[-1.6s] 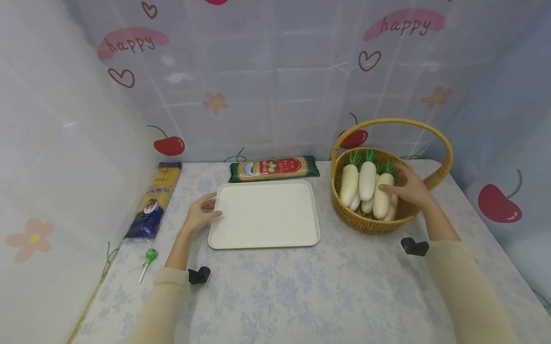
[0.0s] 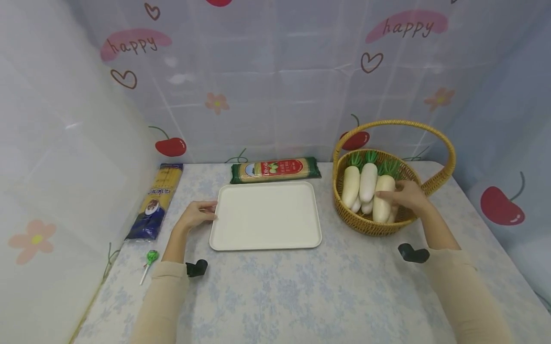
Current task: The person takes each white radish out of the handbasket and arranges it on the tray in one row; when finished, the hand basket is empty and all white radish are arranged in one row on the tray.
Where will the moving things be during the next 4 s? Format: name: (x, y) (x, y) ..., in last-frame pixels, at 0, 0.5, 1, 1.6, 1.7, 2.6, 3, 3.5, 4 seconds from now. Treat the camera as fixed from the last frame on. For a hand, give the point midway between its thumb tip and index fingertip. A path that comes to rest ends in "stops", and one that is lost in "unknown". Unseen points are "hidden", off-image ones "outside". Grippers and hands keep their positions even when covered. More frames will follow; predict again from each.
cream-white radish with green top: (383, 198) (387, 191) (392, 191) (374, 199) (370, 201) (318, 208) (291, 208) (269, 212) (254, 213)
right hand: (387, 188) (395, 175) (401, 175) (380, 183) (377, 184) (323, 191) (292, 194) (270, 200) (256, 201)

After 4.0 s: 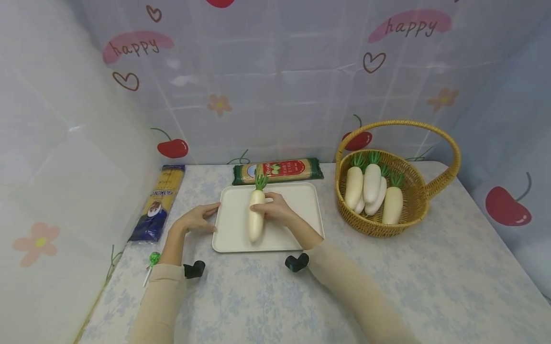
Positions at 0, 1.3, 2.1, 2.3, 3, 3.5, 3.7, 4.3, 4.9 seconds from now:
cream-white radish with green top: (257, 214) (237, 215) stops
right hand: (258, 203) (240, 206) (242, 207) (241, 208) (250, 207) (271, 210) (293, 209) (368, 190) (384, 182)

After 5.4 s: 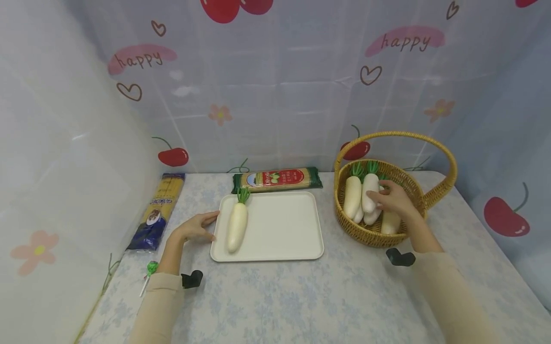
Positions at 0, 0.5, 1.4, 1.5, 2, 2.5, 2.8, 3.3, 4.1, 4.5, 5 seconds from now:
bright white radish with green top: (369, 192) (370, 193) (378, 193) (380, 193) (382, 196) (368, 210) (355, 217) (325, 223) (290, 220) (277, 218) (266, 220)
right hand: (377, 186) (375, 183) (385, 184) (387, 183) (389, 186) (374, 199) (360, 206) (331, 213) (294, 212) (281, 210) (271, 211)

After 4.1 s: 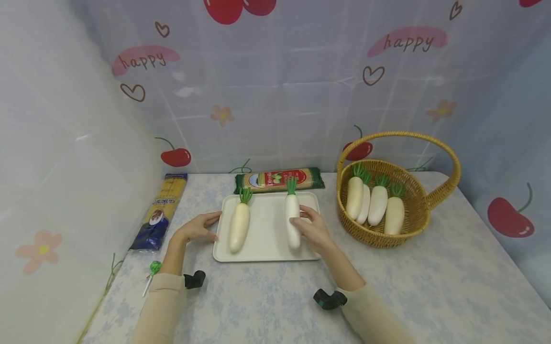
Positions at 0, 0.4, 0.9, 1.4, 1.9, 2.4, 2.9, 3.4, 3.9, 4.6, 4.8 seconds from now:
bright white radish with green top: (293, 221) (279, 219) (268, 221) (263, 222) (263, 223) (257, 224) stops
right hand: (296, 212) (284, 211) (273, 212) (269, 213) (267, 217) (263, 218) (263, 221) (272, 224) (304, 226) (358, 201) (366, 194)

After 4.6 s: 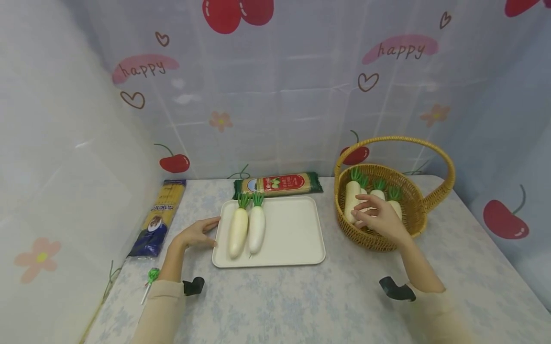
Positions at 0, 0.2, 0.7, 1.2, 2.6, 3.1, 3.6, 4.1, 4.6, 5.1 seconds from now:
cream-white radish with green top: (351, 200) (351, 200) (351, 200) (352, 201) (369, 202) (375, 206) (375, 212) (367, 223) (352, 230) (340, 235)
right hand: (356, 204) (363, 197) (363, 187) (357, 187) (376, 188) (382, 190) (381, 195) (371, 205) (357, 213) (343, 218)

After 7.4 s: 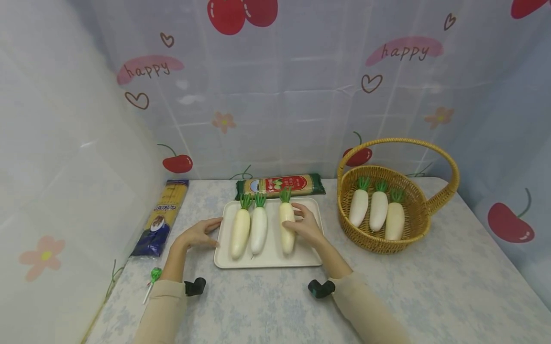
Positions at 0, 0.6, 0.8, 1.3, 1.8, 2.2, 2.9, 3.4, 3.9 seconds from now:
cream-white radish with green top: (287, 227) (282, 228) (279, 228) (276, 228) (273, 231) stops
right hand: (290, 213) (285, 214) (283, 213) (280, 214) (277, 217) (275, 220) stops

